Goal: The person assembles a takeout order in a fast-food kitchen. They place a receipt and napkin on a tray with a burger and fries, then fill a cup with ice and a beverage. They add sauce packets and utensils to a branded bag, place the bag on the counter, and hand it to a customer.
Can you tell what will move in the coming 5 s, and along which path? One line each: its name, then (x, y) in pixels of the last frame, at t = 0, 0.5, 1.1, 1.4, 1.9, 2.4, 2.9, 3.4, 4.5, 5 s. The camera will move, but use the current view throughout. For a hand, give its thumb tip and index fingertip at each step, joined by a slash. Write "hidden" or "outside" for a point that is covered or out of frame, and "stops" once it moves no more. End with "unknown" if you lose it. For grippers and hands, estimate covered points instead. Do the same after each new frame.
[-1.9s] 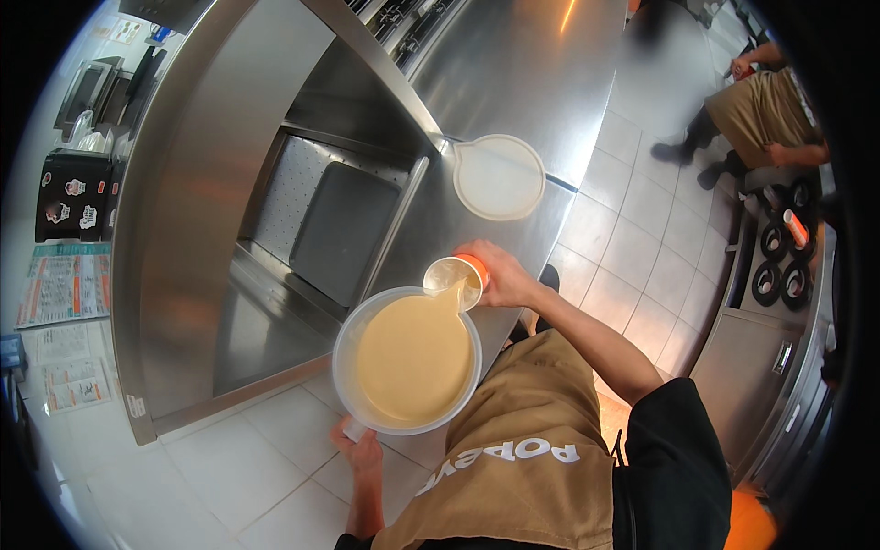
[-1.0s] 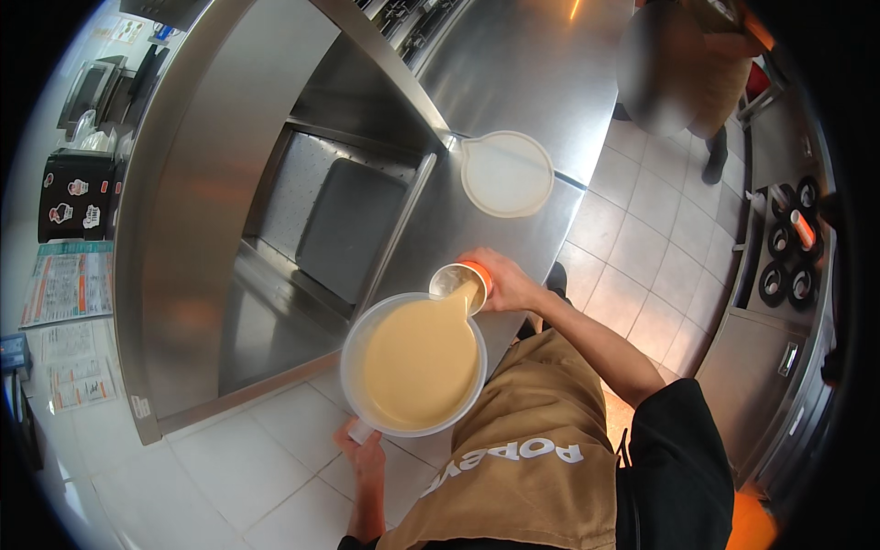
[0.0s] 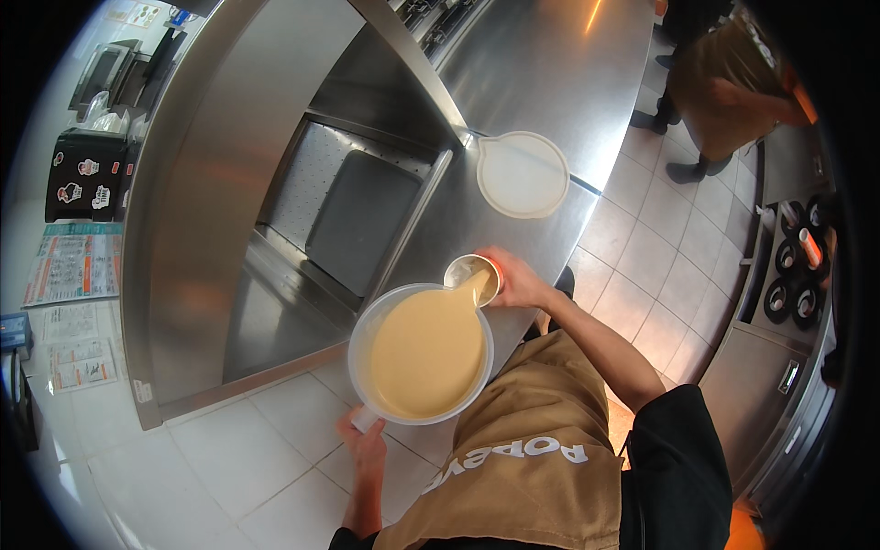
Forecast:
clear plastic pitcher of milky drink: (421, 355) (420, 355) (420, 355) (421, 354) (420, 354) (420, 354) (417, 352) (354, 302) hidden hidden
round white pitcher lid: (523, 175) (523, 175) (523, 175) (523, 175) (523, 175) (523, 175) (523, 175) (523, 175) (428, 142) (363, 166)
left hand: (380, 416)/(377, 414) (378, 417)/(376, 410) (382, 415)/(377, 416) (382, 414)/(377, 418) (382, 415)/(378, 416) (381, 414)/(378, 415) (376, 414)/(360, 404) (354, 379)/(336, 369) (356, 270)/(349, 271) (357, 236)/(349, 235)
right hand: (487, 300)/(474, 256) (490, 299)/(479, 254) (488, 297)/(479, 253) (487, 297)/(480, 251) (487, 296)/(480, 249) (487, 297)/(480, 250) (487, 296)/(483, 248) (568, 212)/(577, 191) (464, 163)/(449, 151) (327, 228)/(315, 214)

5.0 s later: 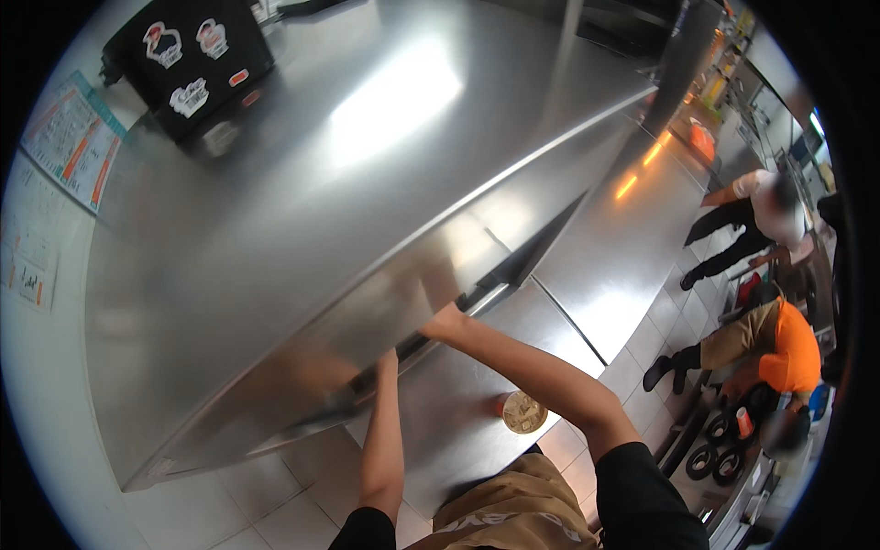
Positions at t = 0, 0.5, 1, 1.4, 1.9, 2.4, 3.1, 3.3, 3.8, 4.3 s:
round white pitcher lid: (480, 284) (413, 272) stops
clear plastic cup lid: hidden hidden hidden hidden hidden hidden hidden (756, 513) (729, 487) (493, 363)
left hand: (384, 318)/(374, 312) (488, 432)/(466, 389) (518, 384)/(504, 367) (639, 443)/(640, 430) (685, 484)/(683, 483) (696, 471)/(690, 469) (708, 505)/(713, 490) (735, 524)/(756, 502) (723, 494)/(742, 471) (513, 374)/(486, 336)
right hand: (393, 313)/(387, 292) (620, 375)/(624, 363) (653, 522)/(659, 518) unknown

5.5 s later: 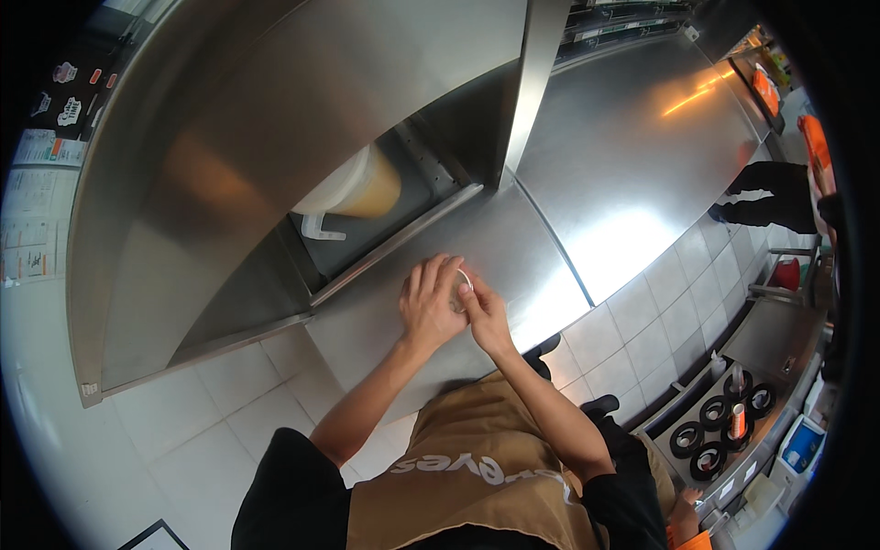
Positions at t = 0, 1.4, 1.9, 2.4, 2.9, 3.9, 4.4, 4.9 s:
orange paper cup: (458, 290) (438, 280) hidden hidden hidden hidden hidden hidden
left hand: (465, 288)/(459, 259) (408, 279)/(415, 246) (404, 266)/(402, 246) (412, 274)/(399, 246) (461, 300)/(450, 286) (582, 331)/(582, 325) (677, 325)/(679, 321) (641, 371)/(639, 371)
right hand: (460, 287)/(460, 266) (439, 309)/(448, 259) (441, 288)/(435, 249) (437, 289)/(434, 243) (543, 300)/(540, 293) (589, 411)/(590, 407) (612, 423)/(614, 418) (642, 410)/(649, 406)

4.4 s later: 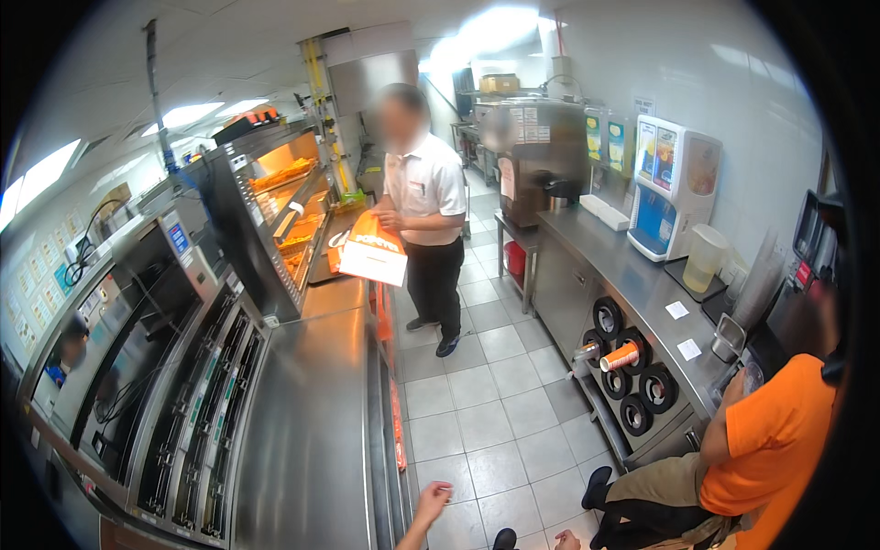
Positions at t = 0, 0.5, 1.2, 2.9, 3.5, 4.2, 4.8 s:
white paper receipt: (677, 309) (677, 309) (677, 309) (614, 357) (482, 490) outside outside
left hand: (452, 493)/(452, 487) (498, 523)/(503, 520) (511, 416)/(516, 414) (620, 354)/(619, 366) (496, 493)/(490, 497) outside outside
right hand: (562, 540)/(558, 537) (560, 507)/(561, 497) (526, 534)/(526, 533) (601, 351)/(612, 349) (472, 476)/(474, 482) outside outside

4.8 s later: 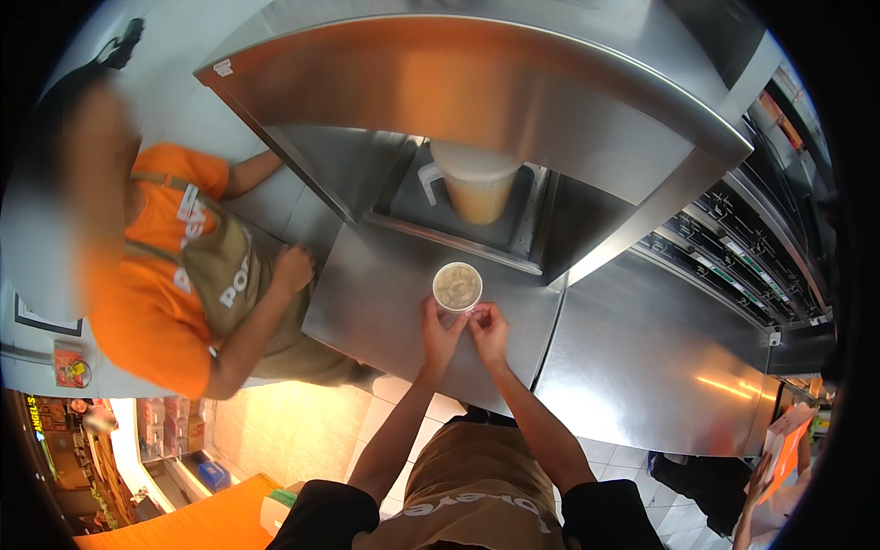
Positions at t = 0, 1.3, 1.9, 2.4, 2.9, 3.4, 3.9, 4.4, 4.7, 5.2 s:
orange paper cup: (457, 290) (461, 272) (457, 275) (453, 277) (453, 279) (449, 278) (446, 284) (451, 283) stops
clear plastic cup lid: (457, 286) (464, 267) (458, 269) (453, 273) (451, 275) (447, 274) (445, 280) (449, 278) stops
white paper receipt: (465, 315) hidden hidden hidden hidden hidden hidden hidden (454, 312) (425, 319)
left hand: (466, 314)/(440, 292) (465, 295)/(451, 259) (445, 295)/(462, 265) (445, 303)/(460, 274) (443, 305)/(456, 279) (445, 305)/(456, 273) (443, 293)/(458, 276) (447, 308)/(461, 284) (445, 307)/(454, 287) (417, 310)/(416, 304)
right hand: (468, 314)/(474, 309) (452, 298)/(480, 293) (451, 296)/(481, 286) (447, 299)/(478, 285) (443, 304)/(470, 287) (442, 304)/(470, 286) (441, 306)/(471, 290) (446, 312)/(475, 293) (459, 318)/(468, 311) (444, 321)/(454, 319)

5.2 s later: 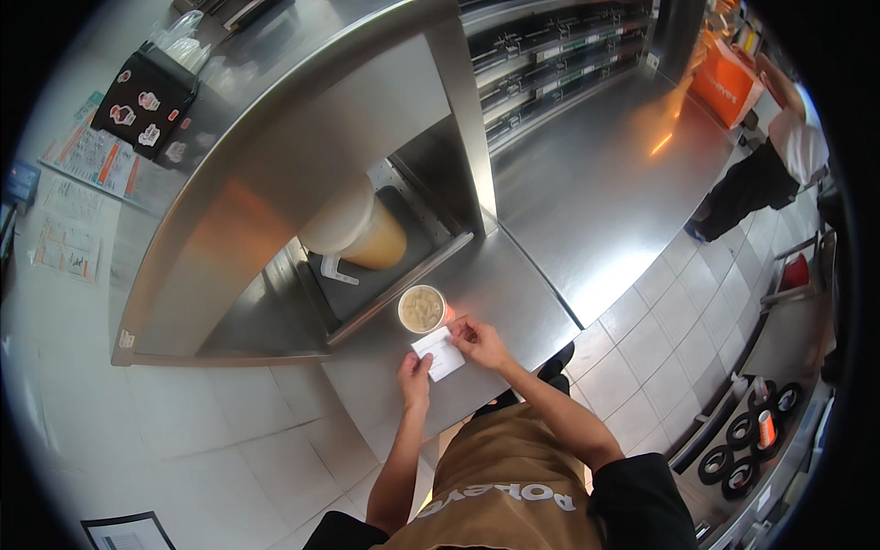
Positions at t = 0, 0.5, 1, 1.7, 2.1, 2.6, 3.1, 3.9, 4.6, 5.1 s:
orange paper cup: (426, 311) (440, 304) (458, 380) outside outside outside outside stops
clear plastic cup lid: (422, 309) (436, 300) (454, 377) outside outside outside outside stops
white paper receipt: (439, 353) (403, 373) (426, 503) outside outside outside outside stops
left hand: (429, 355)/(424, 353) (402, 377)/(384, 363) (442, 499)/(415, 502) outside outside outside outside outside outside outside
right hand: (451, 339)/(455, 329) (435, 332)/(432, 293) (471, 404)/(449, 388) outside outside outside outside outside outside outside

